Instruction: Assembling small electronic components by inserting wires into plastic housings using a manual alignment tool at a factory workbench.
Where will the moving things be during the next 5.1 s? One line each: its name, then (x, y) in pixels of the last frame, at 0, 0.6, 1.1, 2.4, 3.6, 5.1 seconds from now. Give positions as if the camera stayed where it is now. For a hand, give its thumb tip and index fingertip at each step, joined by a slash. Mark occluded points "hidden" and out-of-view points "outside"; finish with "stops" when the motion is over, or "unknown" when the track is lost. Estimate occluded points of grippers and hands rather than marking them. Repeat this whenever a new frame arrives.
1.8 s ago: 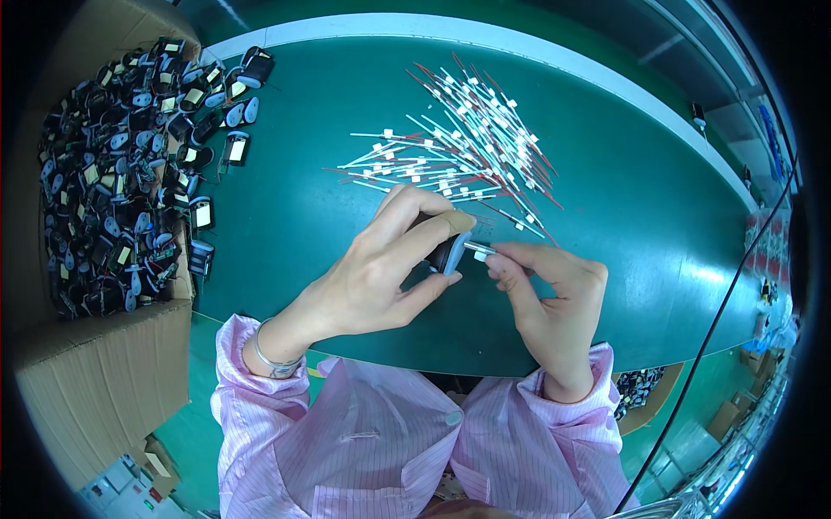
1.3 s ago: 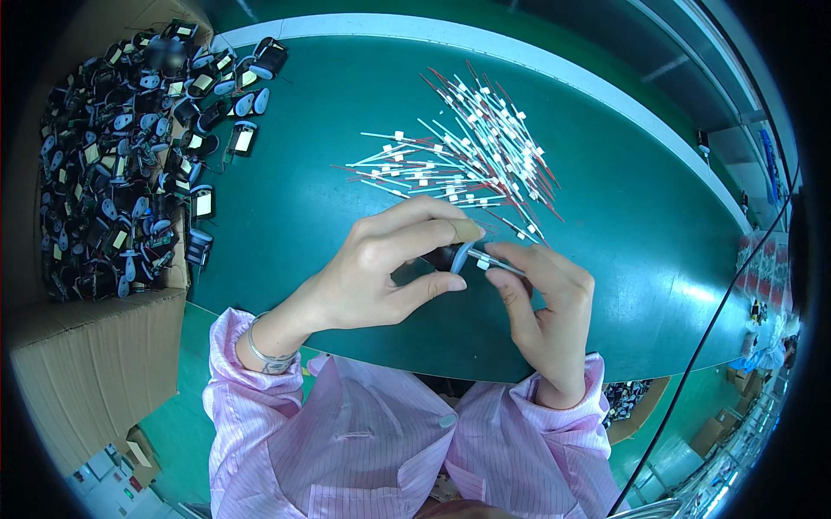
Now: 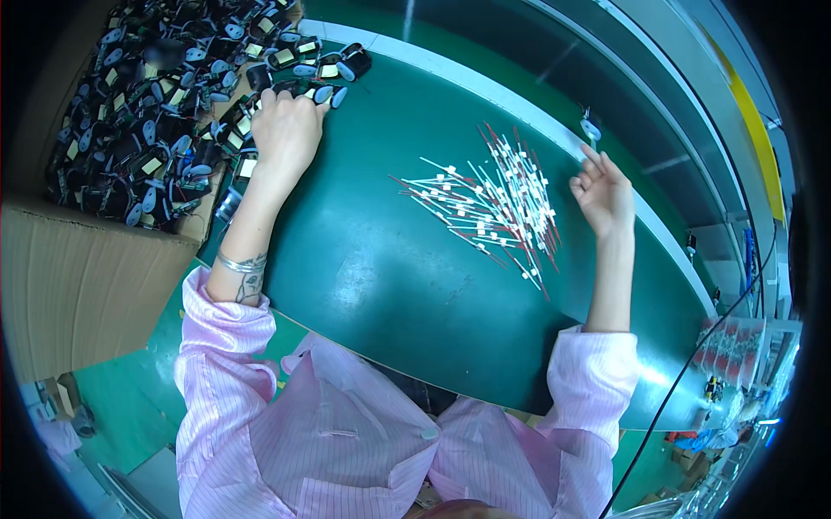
black housing with blue-grey cap: hidden (446, 185) (461, 259) (483, 261) (490, 276) (495, 280)
white-sleeved red wire with tag: hidden (505, 260) (574, 265) (595, 259) (576, 284) (561, 306)
left hand: (329, 111)/(299, 112) (453, 202)/(458, 170) (468, 247)/(486, 252) (473, 293)/(493, 280) (479, 291)/(486, 262) (476, 292)/(489, 269)
right hand: (603, 158)/(584, 150) (495, 269)/(500, 265) (526, 271)/(524, 267) (527, 281)/(530, 275) (505, 291)/(517, 286) (498, 298)/(516, 294)

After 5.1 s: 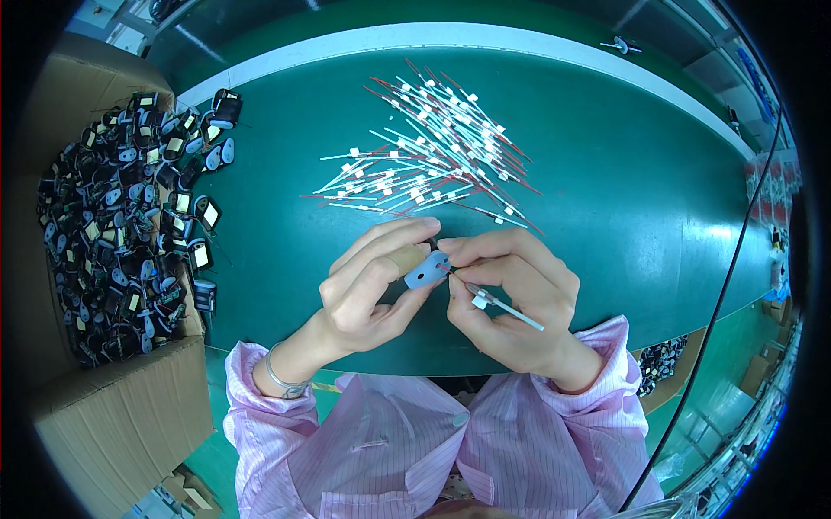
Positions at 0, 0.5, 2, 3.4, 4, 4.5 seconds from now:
black housing with blue-grey cap: (426, 270) (408, 271) (409, 240) (521, 8) stops
black housing with blue-grey cap: (206, 211) (206, 211) (206, 211) (325, 226) (373, 253) (381, 255)
white-sleeved red wire with tag: (491, 300) (391, 275) (386, 260) outside stops
white-sleeved red wire with tag: hidden hidden hidden (431, 260) (450, 255) (480, 250)
left hand: (437, 274)/(426, 251) (436, 278)/(425, 235) (396, 237)/(388, 213) (339, 243)/(367, 237) (410, 284)/(411, 277) (408, 274)/(415, 244)
right hand: (453, 280)/(467, 270) (460, 271)/(453, 257) (469, 235)/(469, 234) (436, 260)/(432, 251) (436, 277)/(434, 248) (442, 265)/(439, 255)

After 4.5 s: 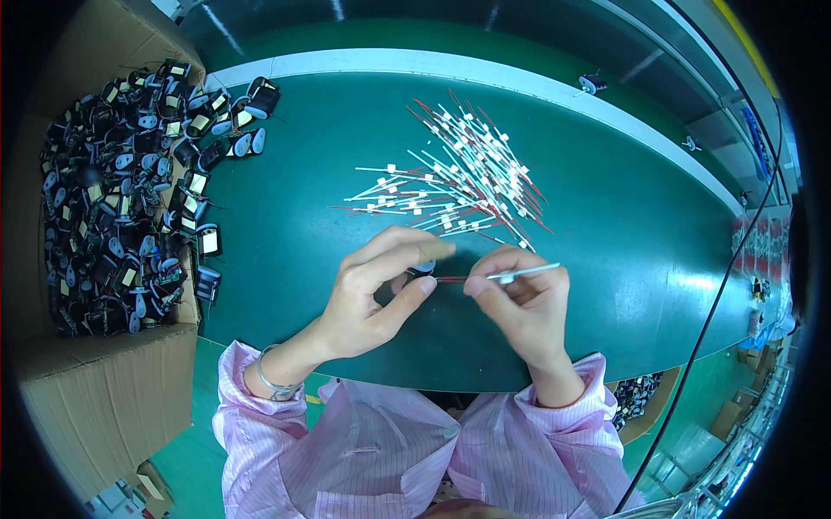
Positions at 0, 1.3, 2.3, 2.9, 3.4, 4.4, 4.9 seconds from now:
black housing with blue-grey cap: (413, 269) (461, 285) (460, 285) (433, 275) (442, 290) (552, 46) (552, 46)
white-sleeved red wire with tag: (504, 275) (563, 276) (536, 273) (501, 253) (506, 268) (539, 38) (539, 38)
left hand: (434, 289)/(446, 262) (448, 297)/(450, 274) (443, 295)/(444, 272) (436, 304)/(440, 259) (425, 301)/(438, 269) (210, 235)/(209, 222) (346, 203)/(335, 181)
right hand: (468, 284)/(467, 275) (467, 296)/(474, 290) (456, 293)/(464, 283) (481, 290)/(471, 274) (472, 297)/(471, 290) (567, 94)/(554, 91) (376, 223)/(374, 215)

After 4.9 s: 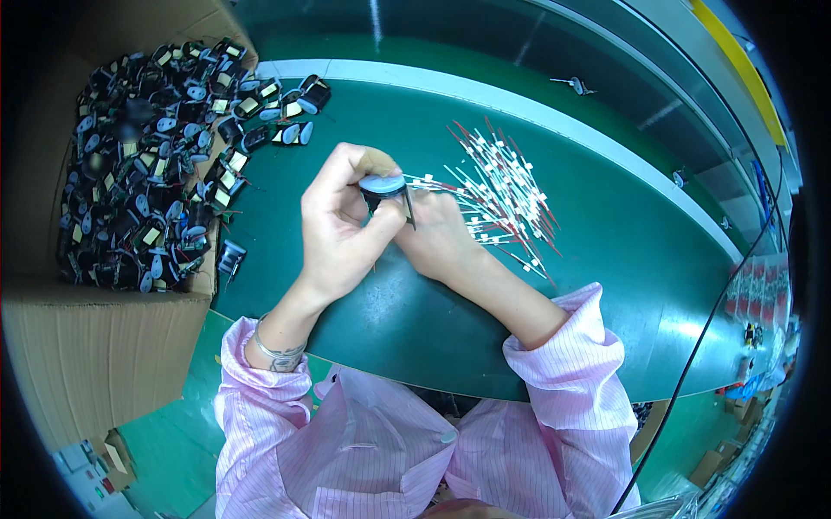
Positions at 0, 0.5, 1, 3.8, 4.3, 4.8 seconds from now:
black housing with blue-grey cap: (380, 189) (428, 245) (435, 251) hidden hidden (75, 374)
white-sleeved red wire with tag: hidden (481, 280) (489, 273) (515, 275) (536, 271) (533, 272)
left hand: (392, 199)/(388, 177) (432, 254)/(455, 253) (458, 277)/(463, 271) unknown
right hand: (404, 227)/(403, 219) (493, 274)/(486, 260) (490, 269)/(481, 265) (484, 275)/(490, 268) (505, 269)/(509, 263) (501, 272)/(508, 265)

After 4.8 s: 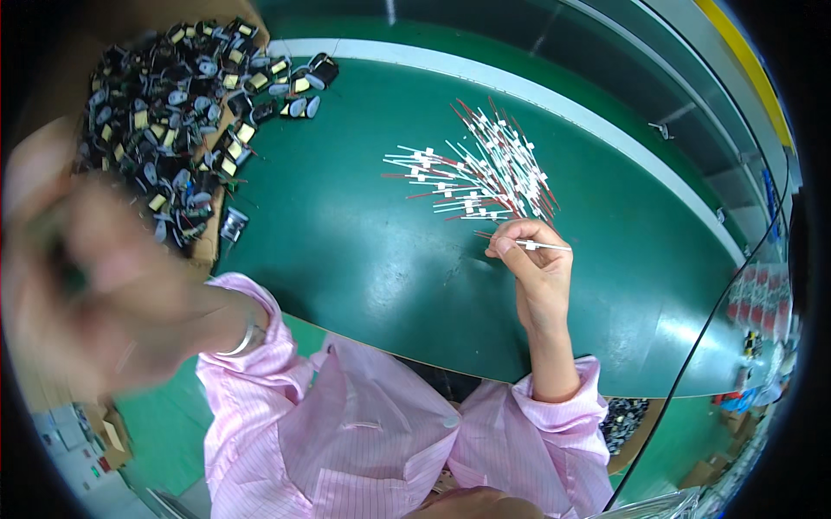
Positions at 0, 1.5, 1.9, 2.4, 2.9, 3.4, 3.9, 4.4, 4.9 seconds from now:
black housing with blue-grey cap: (68, 266) (470, 253) (468, 255) (469, 255) (465, 248) (440, 244) (460, 249) stops
white-sleeved red wire with tag: (530, 244) (531, 268) (531, 269) (520, 279) (527, 275) (511, 265) (530, 264) (528, 270) (513, 275)
right hand: (498, 242)/(506, 235) (499, 262)/(510, 259) (498, 262)/(509, 257) (496, 265)/(508, 259) (495, 266)/(509, 261) (482, 268)/(487, 259) (494, 265)/(501, 256) (494, 266)/(502, 261) (484, 267)/(493, 262)

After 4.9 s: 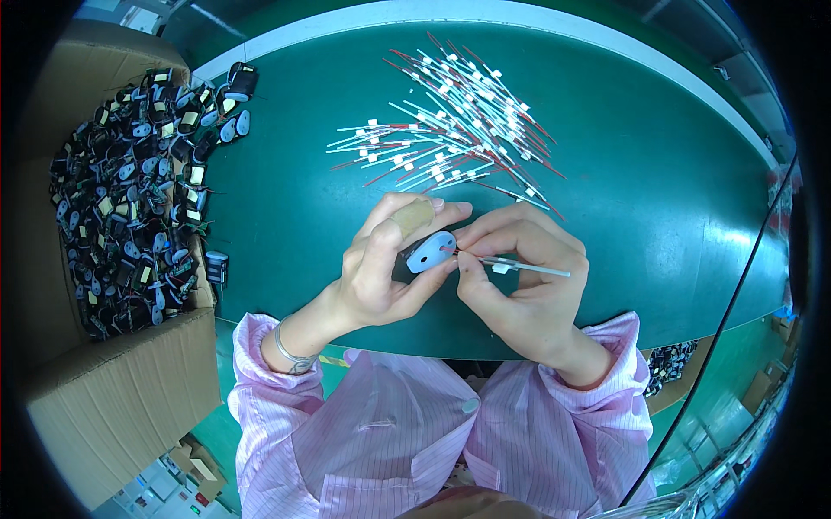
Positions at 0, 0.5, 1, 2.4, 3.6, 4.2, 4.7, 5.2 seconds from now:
black housing with blue-grey cap: (430, 252) (437, 254) (439, 252) (410, 245) (382, 249) (369, 263) (515, 63) outside
black housing with blue-grey cap: (217, 267) (217, 267) (217, 267) (217, 267) (217, 267) (217, 267) (233, 248) (258, 222)
white-sleeved red wire with tag: (504, 265) (507, 267) (501, 267) (460, 256) (426, 247) (419, 252) (550, 73) outside
left hand: (455, 255)/(438, 209) (456, 252)/(451, 209) (451, 249)/(456, 210) (449, 242)/(449, 197) (444, 241)/(445, 217) (451, 231)/(453, 208) (252, 240)/(226, 231) (261, 227)/(254, 204)
right hand: (465, 261)/(473, 255) (467, 260)/(474, 254) (470, 260)/(478, 255) (471, 245)/(472, 228) (494, 235)/(480, 224) (484, 221)/(475, 215) (566, 63)/(563, 69) (454, 159)/(448, 150)

